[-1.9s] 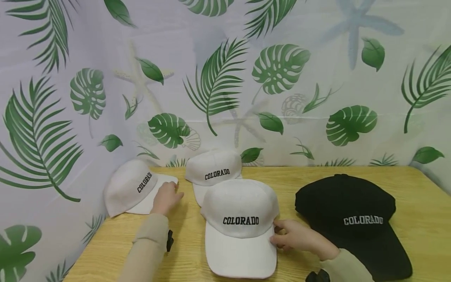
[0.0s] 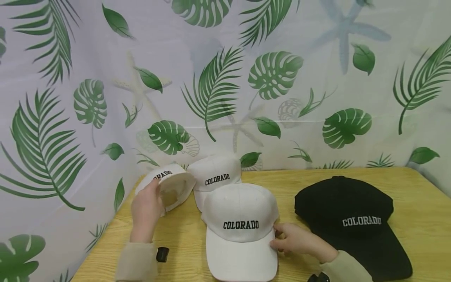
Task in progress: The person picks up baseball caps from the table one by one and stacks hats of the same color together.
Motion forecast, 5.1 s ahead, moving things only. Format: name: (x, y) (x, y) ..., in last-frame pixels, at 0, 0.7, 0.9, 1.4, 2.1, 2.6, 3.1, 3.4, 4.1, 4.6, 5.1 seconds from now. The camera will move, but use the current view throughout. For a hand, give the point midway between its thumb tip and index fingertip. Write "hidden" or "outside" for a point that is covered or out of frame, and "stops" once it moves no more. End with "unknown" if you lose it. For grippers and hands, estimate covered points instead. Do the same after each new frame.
white Colorado baseball cap: (241, 230) (242, 231) (242, 233) (242, 246) (251, 270) hidden hidden hidden hidden hidden hidden
white Colorado baseball cap: (166, 187) (193, 174) (206, 178) (239, 193) (237, 217) (239, 229) (239, 233) stops
left hand: (173, 181) (168, 187) (178, 193) (228, 203) (247, 239) (247, 258) (215, 228) (217, 235) (218, 228) (204, 202) (204, 196)

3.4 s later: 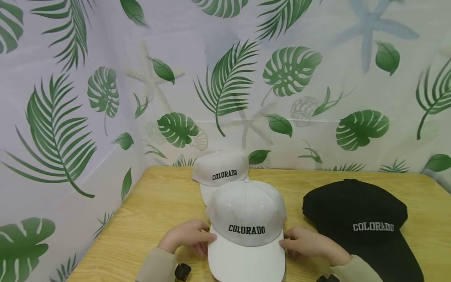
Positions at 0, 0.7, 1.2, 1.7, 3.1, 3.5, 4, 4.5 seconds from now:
white Colorado baseball cap: (221, 169) (221, 169) (221, 169) (221, 169) (226, 169) (223, 166) (209, 155) (211, 145)
left hand: (222, 230) (223, 224) (210, 196) (210, 190) (213, 185) (216, 184) (197, 172) (191, 173)

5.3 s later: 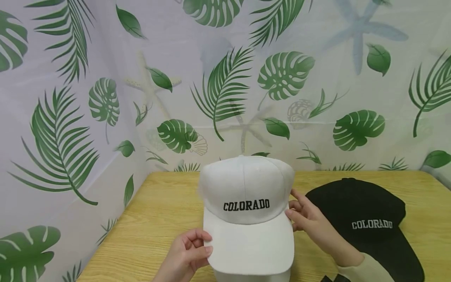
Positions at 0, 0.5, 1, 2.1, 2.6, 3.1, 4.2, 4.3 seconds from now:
white Colorado baseball cap: (247, 213) (245, 221) (247, 232) (248, 226) (248, 215) (251, 205) (251, 212) (250, 211)
left hand: (221, 234) (224, 236) (228, 245) (230, 220) (229, 215) (233, 208) stops
right hand: (289, 192) (279, 213) (279, 226) (278, 218) (276, 210) (276, 207) stops

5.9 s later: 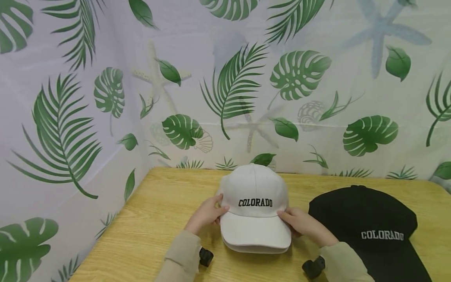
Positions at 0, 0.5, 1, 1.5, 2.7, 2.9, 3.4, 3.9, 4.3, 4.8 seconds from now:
white Colorado baseball cap: (254, 207) (254, 211) (254, 212) (249, 214) (241, 214) stops
black Colorado baseball cap: (371, 233) (371, 233) (371, 233) (371, 233) (371, 233) (371, 233) (368, 235) (365, 227) (360, 218) (359, 214)
left hand: (233, 196) (234, 199) (233, 209) (228, 215) (226, 211) (235, 212) (233, 217) (227, 216) stops
right hand: (281, 210) (283, 215) (282, 218) (276, 222) (289, 218) (314, 223) (370, 263) (368, 259) (364, 247) (359, 239)

